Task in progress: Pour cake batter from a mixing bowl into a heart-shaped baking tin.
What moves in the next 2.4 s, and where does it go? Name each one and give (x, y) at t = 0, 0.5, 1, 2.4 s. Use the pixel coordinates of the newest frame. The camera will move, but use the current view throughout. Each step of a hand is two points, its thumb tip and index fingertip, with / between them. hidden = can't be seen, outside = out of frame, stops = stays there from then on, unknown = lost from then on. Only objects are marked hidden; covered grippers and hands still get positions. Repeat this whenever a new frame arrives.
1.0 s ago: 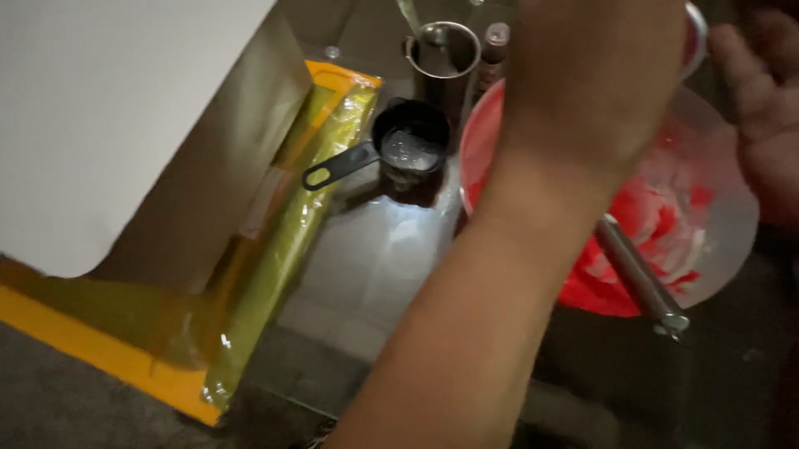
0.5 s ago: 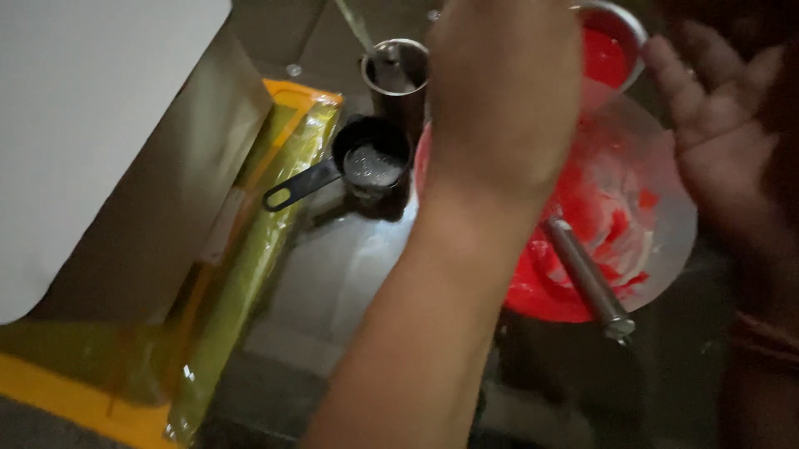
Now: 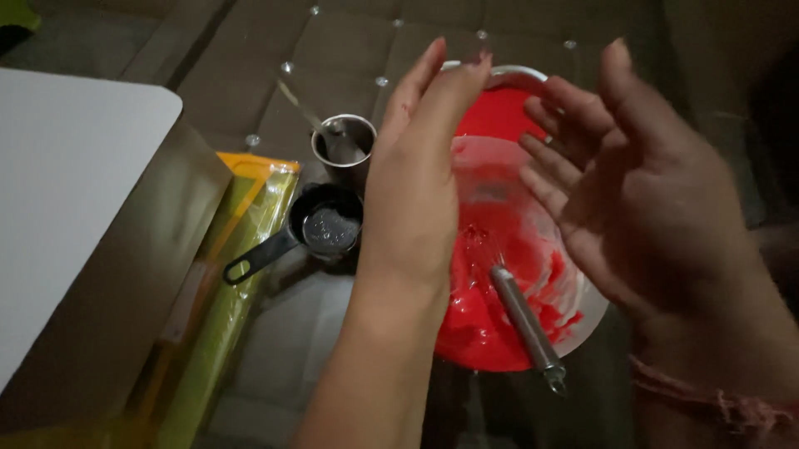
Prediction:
left hand: (462, 74)/(461, 38) (473, 35)/(447, 0) outside outside
right hand: (638, 58)/(545, 89) (696, 37)/(588, 67) outside/(617, 15) outside

